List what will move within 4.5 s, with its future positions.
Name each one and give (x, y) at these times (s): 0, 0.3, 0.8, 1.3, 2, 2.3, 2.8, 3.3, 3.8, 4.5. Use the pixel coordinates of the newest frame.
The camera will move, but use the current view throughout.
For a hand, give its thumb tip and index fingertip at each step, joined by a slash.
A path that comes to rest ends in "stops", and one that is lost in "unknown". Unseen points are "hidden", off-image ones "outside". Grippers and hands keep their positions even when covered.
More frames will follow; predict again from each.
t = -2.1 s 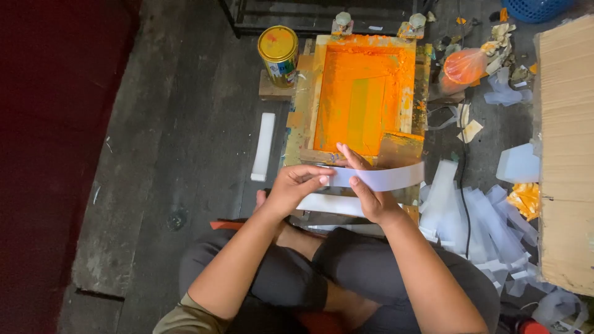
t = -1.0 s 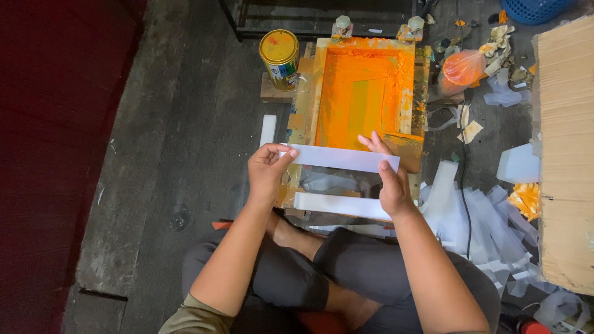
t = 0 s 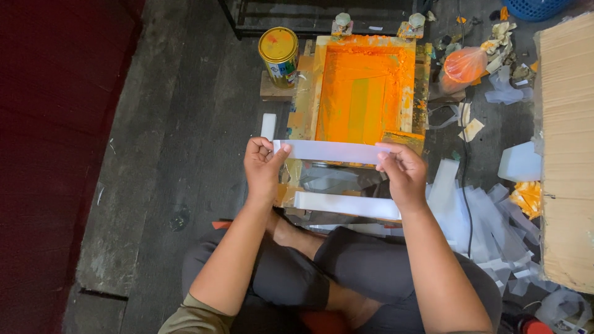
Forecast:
translucent white plastic strip: (331, 151) (329, 151) (314, 159) (290, 174) (303, 173) (319, 167) (342, 154) (347, 152) stops
left hand: (286, 146)/(270, 148) (286, 144)/(268, 138) (301, 158)/(312, 139) (336, 183)/(337, 172) (333, 175)/(326, 174) (325, 171)/(316, 171) (300, 147)/(307, 149) (297, 147)/(294, 143) stops
right hand: (381, 154)/(378, 146) (384, 152)/(380, 144) (372, 159)/(368, 151) (340, 179)/(336, 169) (353, 174)/(350, 163) (368, 166)/(367, 155) (394, 157)/(392, 146) (399, 155)/(397, 145) stops

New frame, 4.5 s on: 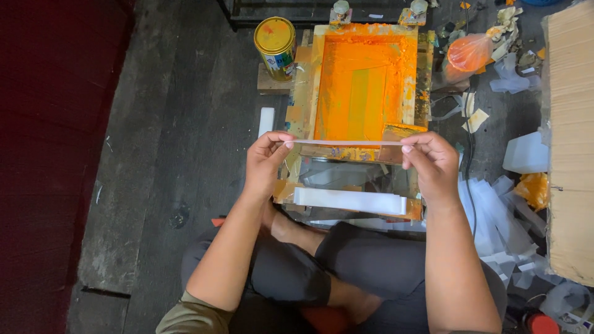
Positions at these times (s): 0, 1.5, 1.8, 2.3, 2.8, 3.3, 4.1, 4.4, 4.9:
translucent white plastic strip: (347, 143) (353, 142) (360, 144) (372, 155) (392, 180) (409, 187) (402, 182) (396, 178) (369, 168)
left hand: (293, 143)/(290, 138) (295, 145)/(289, 134) (297, 146)/(292, 135) (307, 153)/(304, 143) (328, 166)/(327, 155) (345, 183)/(346, 169) (339, 179)/(340, 164) (334, 172)/(332, 161) (314, 154)/(308, 147)
right hand: (405, 146)/(402, 140) (396, 148)/(406, 140) (407, 150)/(418, 121) (374, 171)/(374, 126) (355, 179)/(356, 134) (350, 179)/(348, 137) (352, 175)/(344, 140) (356, 175)/(348, 140) (364, 172)/(358, 134)

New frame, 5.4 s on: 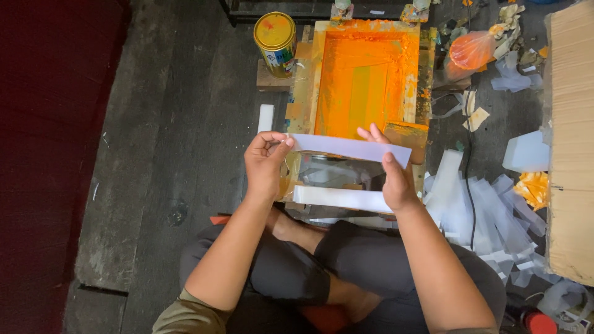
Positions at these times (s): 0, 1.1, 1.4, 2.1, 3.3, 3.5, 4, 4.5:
translucent white plastic strip: (349, 148) (334, 140) (332, 143) (301, 161) (302, 169) (311, 169) (337, 164) (358, 161)
left hand: (290, 140)/(283, 137) (278, 134)/(263, 126) (275, 135)/(266, 125) (322, 163)/(330, 142) (335, 169)/(332, 163) (334, 165)/(325, 165) (322, 165)/(316, 168) (318, 155)/(324, 162)
right hand: (389, 155)/(375, 125) (391, 144)/(387, 137) (389, 147)/(387, 137) (355, 164)/(356, 154) (357, 173)/(356, 158) (365, 173)/(364, 157) (389, 167)/(388, 151) (409, 163)/(404, 150)

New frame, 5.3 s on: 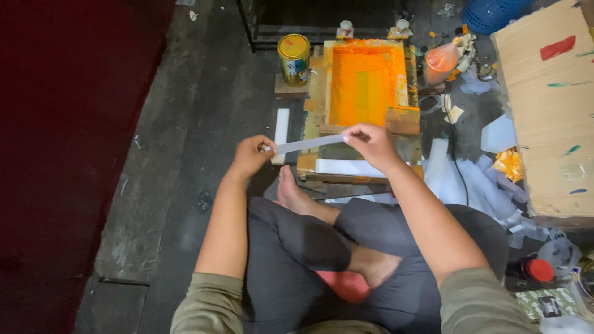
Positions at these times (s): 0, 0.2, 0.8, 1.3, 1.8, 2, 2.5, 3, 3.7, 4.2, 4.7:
translucent white plastic strip: (310, 143) (301, 133) (284, 122) (286, 131) (284, 130) (286, 129) (292, 127) (296, 127) (297, 129) (296, 133) (295, 137)
left hand: (273, 152)/(275, 147) (274, 157)/(276, 152) (275, 159)/(277, 156) (282, 162)/(280, 160) (287, 159)/(289, 156) (282, 155)/(289, 154) (287, 151)/(294, 142) (290, 144)/(298, 134) (290, 146)/(300, 137) (286, 155)/(293, 155) (290, 171)/(269, 144)
right hand: (343, 138)/(344, 133) (321, 111)/(321, 106) (288, 85)/(284, 83) (290, 99)/(288, 101) (287, 106)/(289, 93) (286, 105)/(289, 92) (276, 94)/(284, 81) (273, 100)/(288, 87) (280, 104)/(288, 98) (281, 109)/(290, 99) (279, 114)/(291, 92)

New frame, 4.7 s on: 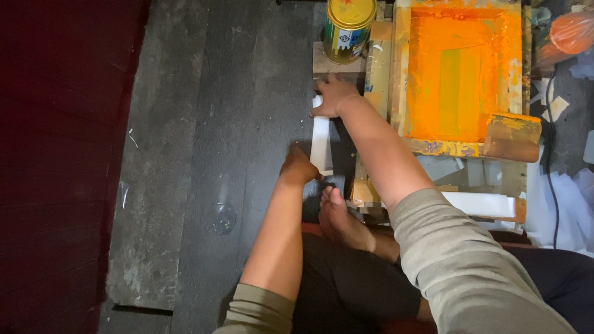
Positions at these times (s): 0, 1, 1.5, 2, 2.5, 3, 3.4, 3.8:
left hand: (318, 179)/(292, 145) (326, 166)/(311, 141) (321, 166)/(314, 133) (323, 165)/(314, 131) (325, 170)/(312, 126) (355, 149)/(326, 110) (436, 203)/(439, 152) (438, 214)/(440, 174)
right hand: (306, 113)/(317, 85) (308, 115)/(316, 94) (309, 114)/(314, 90) (309, 114)/(315, 90) (307, 103)/(307, 82) (375, 161)/(369, 134) (541, 192)/(566, 162) (533, 208)/(538, 180)

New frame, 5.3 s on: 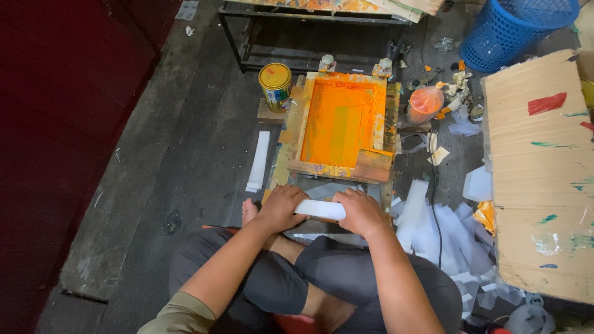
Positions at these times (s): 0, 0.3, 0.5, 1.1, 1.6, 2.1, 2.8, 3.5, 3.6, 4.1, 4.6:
translucent white plastic strip: (322, 209) (322, 209) (321, 209) (322, 208) (321, 207) (321, 200) (325, 178) (327, 173) (328, 174) (330, 172) (333, 173)
left hand: (309, 217)/(308, 199) (309, 218)/(309, 199) (310, 218)/(309, 200) (312, 217)/(312, 198) (314, 215)/(314, 197) (312, 210)/(313, 190) (292, 173)/(287, 160) (290, 170)/(285, 163) stops
right hand: (342, 221)/(338, 207) (342, 222)/(338, 207) (342, 222)/(338, 207) (339, 223)/(336, 205) (330, 222)/(331, 203) (334, 211)/(332, 196) (354, 184)/(363, 170) (369, 172)/(372, 168) (369, 172)/(372, 168) (372, 171)/(374, 169) (377, 169)/(375, 167)

